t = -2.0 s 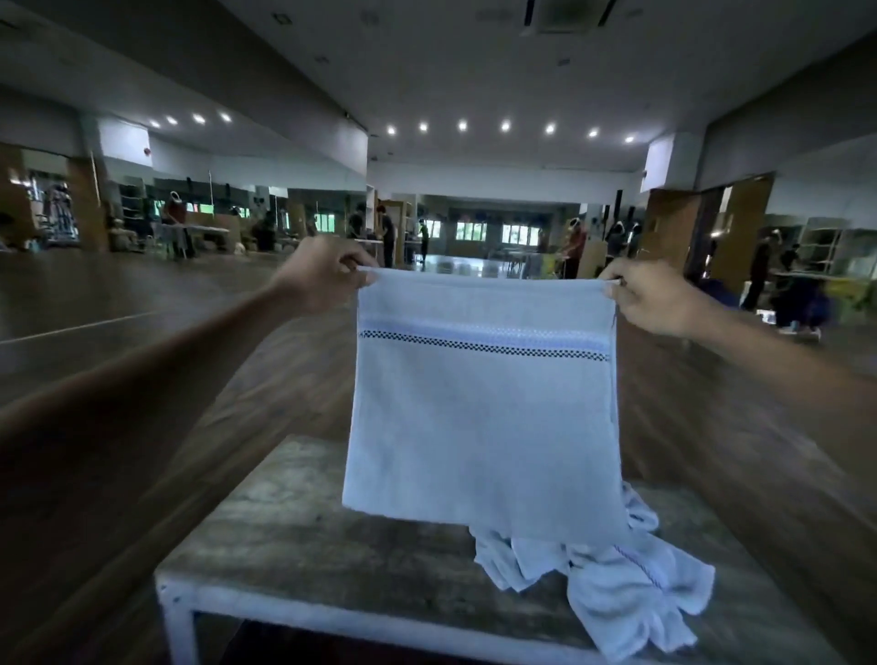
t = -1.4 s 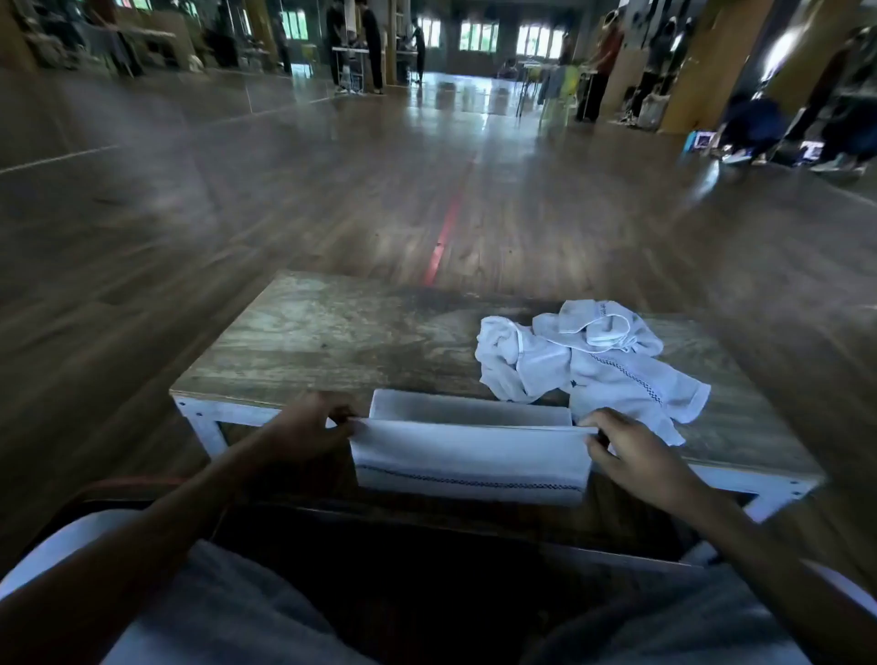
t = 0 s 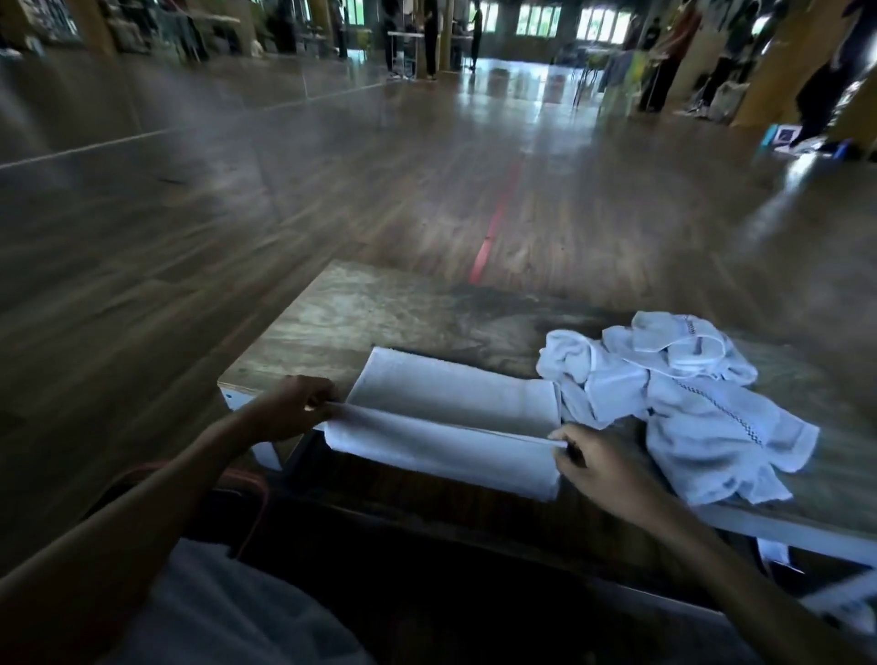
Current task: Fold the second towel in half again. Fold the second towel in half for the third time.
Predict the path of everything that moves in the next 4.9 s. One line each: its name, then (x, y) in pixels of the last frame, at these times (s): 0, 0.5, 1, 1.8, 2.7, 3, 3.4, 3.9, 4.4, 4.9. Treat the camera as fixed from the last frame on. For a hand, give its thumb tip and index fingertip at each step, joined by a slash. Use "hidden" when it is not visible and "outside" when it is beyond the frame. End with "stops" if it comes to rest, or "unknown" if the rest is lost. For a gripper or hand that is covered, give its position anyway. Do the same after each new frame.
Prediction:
white towel with checkered stripe: (447, 422) (451, 405) (457, 395) (478, 299) (422, 384) (421, 380) (408, 385) (401, 390) (449, 383) (481, 386)
left hand: (333, 410)/(338, 409) (373, 345)/(380, 342) (375, 334)/(383, 330) (349, 224)/(360, 221) (402, 358)/(401, 336) (388, 383)/(384, 351) (316, 385)/(305, 371) (330, 372)/(310, 378) (396, 379)/(387, 373) (519, 438)/(503, 426)
right hand: (555, 449)/(551, 449) (555, 386)/(555, 393) (573, 386)/(570, 384) (609, 256)/(601, 258) (449, 360)/(454, 363) (448, 388)/(465, 357) (468, 377)/(480, 357) (354, 339)/(358, 343) (459, 322)/(445, 318) (527, 357)/(534, 367)

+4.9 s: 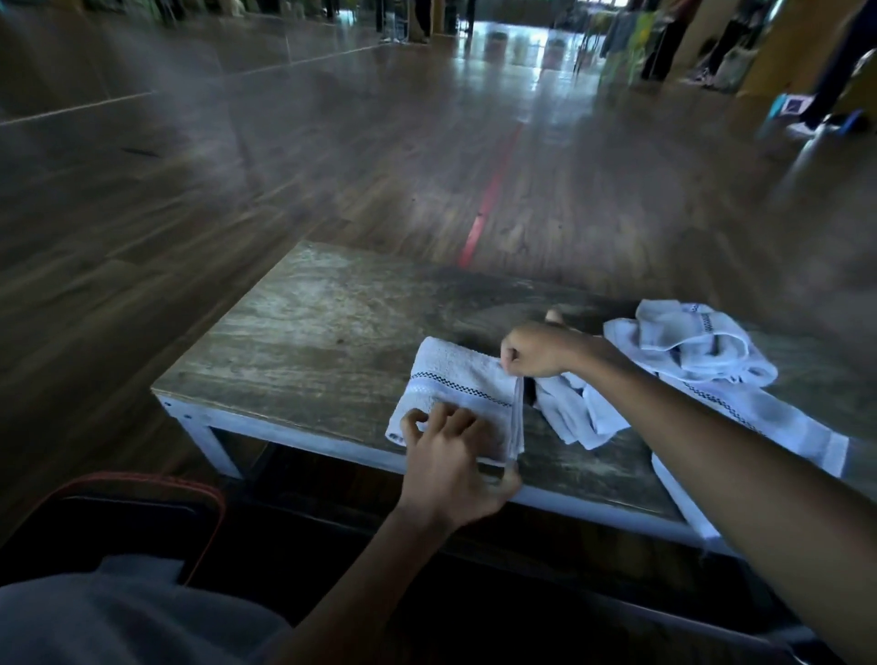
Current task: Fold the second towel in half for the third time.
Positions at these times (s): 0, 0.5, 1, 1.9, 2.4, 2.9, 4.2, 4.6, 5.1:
white towel with checkered stripe: (462, 395) (450, 414) (434, 413) (418, 397) (434, 401) (436, 396) (438, 393) (440, 396) (439, 401)
left hand: (505, 461)/(487, 446) (430, 401)/(428, 371) (412, 406)/(411, 369) (404, 449)/(395, 456) (403, 361)/(393, 349) (368, 356)/(370, 354) (449, 379)/(438, 351) (447, 379)/(434, 350) (442, 396)/(441, 358)
right hand: (518, 359)/(525, 370) (476, 405)/(457, 375) (436, 405)/(457, 371) (419, 389)/(430, 366) (464, 373)/(469, 344) (474, 340)/(464, 341) (470, 414)/(473, 406) (473, 424)/(485, 436) (482, 433)/(513, 442)

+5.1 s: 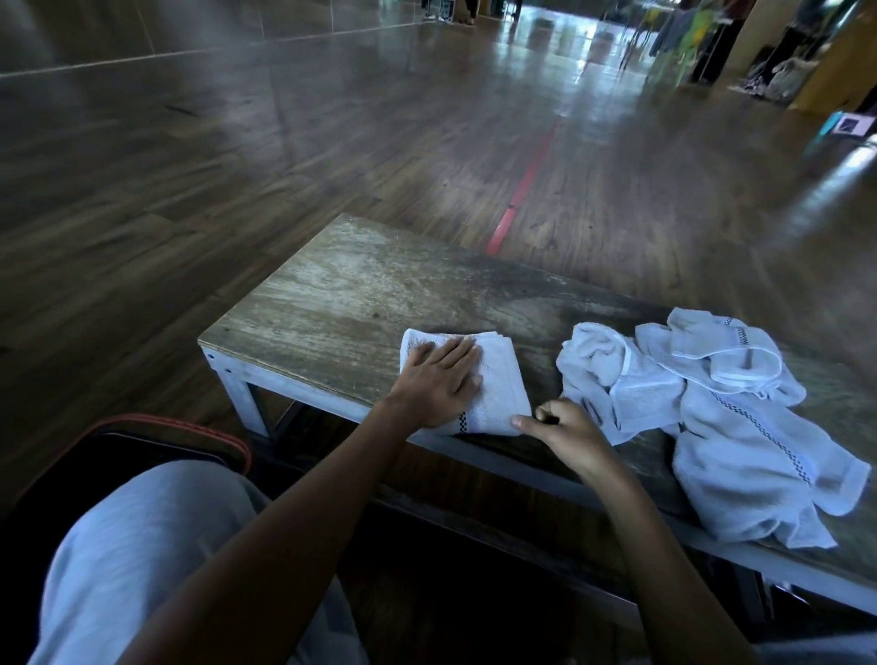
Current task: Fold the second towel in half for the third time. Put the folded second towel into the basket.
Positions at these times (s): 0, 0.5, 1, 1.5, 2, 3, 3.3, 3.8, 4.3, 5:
white towel with checkered stripe: (473, 383) (465, 387) (467, 383) (464, 386) (463, 384) outside outside (80, 527) (139, 545) (136, 528)
left hand: (478, 378)/(476, 342) (413, 343)/(414, 336) (404, 334)/(402, 335) (438, 354)/(420, 324) (419, 362)/(411, 376) outside outside outside (88, 581)/(73, 580) (119, 543)/(93, 533)
right hand: (512, 417)/(542, 430) (497, 350)/(508, 360) (484, 338)/(490, 329) (468, 355)/(484, 323) (491, 363)/(513, 374) (159, 137)/(134, 95) outside (109, 472)/(73, 463) (146, 503)/(128, 501) (140, 518)/(140, 480)

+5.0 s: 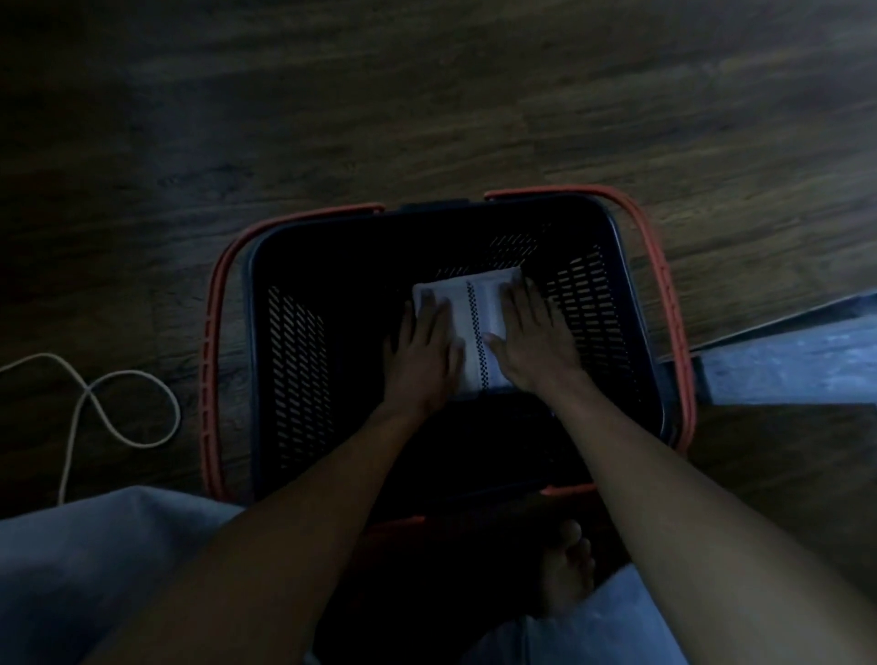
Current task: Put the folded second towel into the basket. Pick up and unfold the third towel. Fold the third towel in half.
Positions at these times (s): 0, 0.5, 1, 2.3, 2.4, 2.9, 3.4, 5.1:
white towel with checkered stripe: (474, 333) (507, 372) hidden hidden hidden hidden hidden hidden
left hand: (458, 340)/(442, 301) (486, 277)/(461, 267) unknown
right hand: (487, 328)/(509, 281) (614, 303)/(622, 265) unknown

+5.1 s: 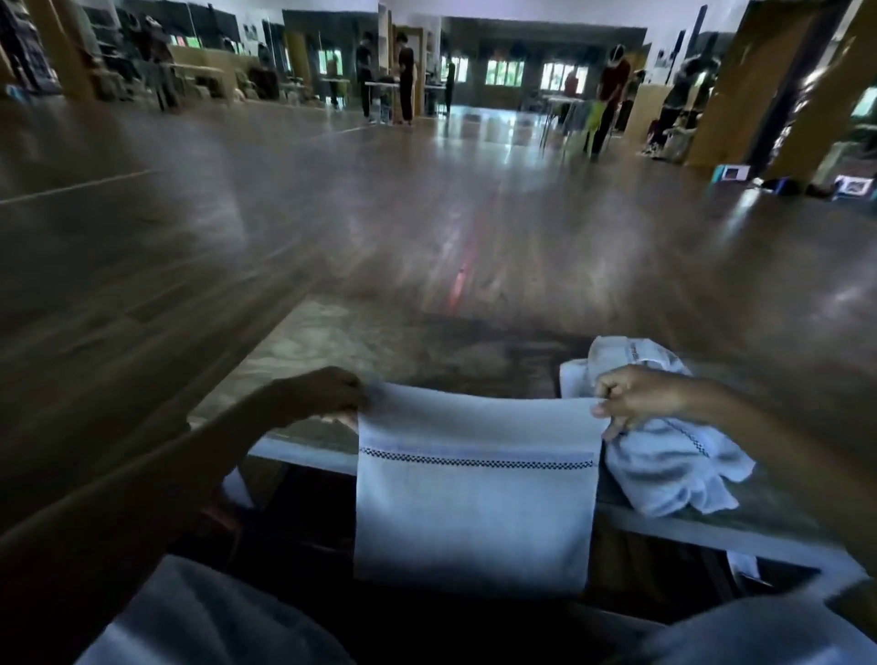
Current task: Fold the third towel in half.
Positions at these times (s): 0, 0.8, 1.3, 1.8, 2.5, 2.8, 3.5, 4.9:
white towel with checkered stripe: (477, 487) (482, 254) (471, 345) (459, 440) (457, 438) (458, 404) (497, 239) (463, 411)
right hand: (592, 410)/(594, 411) (629, 82)/(630, 84) unknown

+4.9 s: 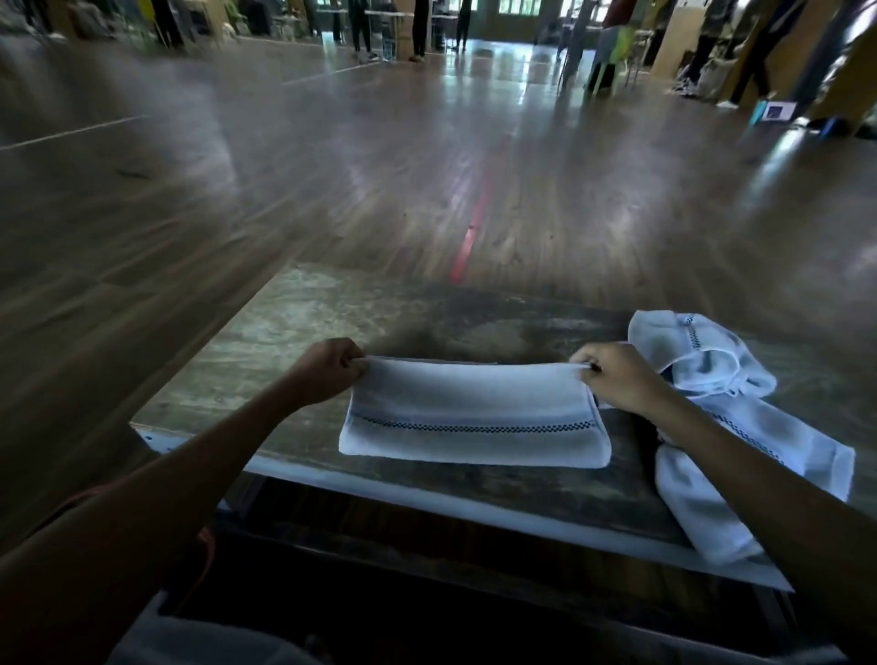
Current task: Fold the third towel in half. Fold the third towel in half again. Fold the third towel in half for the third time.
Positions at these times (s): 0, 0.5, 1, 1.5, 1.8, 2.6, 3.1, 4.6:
white towel with checkered stripe: (474, 413) (471, 413) (494, 289) (478, 335) (462, 433) (452, 430) (408, 431) (518, 428)
left hand: (361, 362)/(359, 365) (369, 365)/(367, 360) (331, 240)/(317, 234) (342, 327)/(332, 318) (330, 480)/(324, 457) (344, 436)/(335, 399) (331, 436)/(308, 432) (532, 389)/(519, 383)
right hand: (583, 370)/(568, 372) (574, 370)/(571, 376) (653, 278)/(643, 278) (616, 357)/(606, 354) (613, 497)/(597, 495) (543, 421)/(550, 401) (358, 383)/(363, 389) (541, 372)/(542, 344)

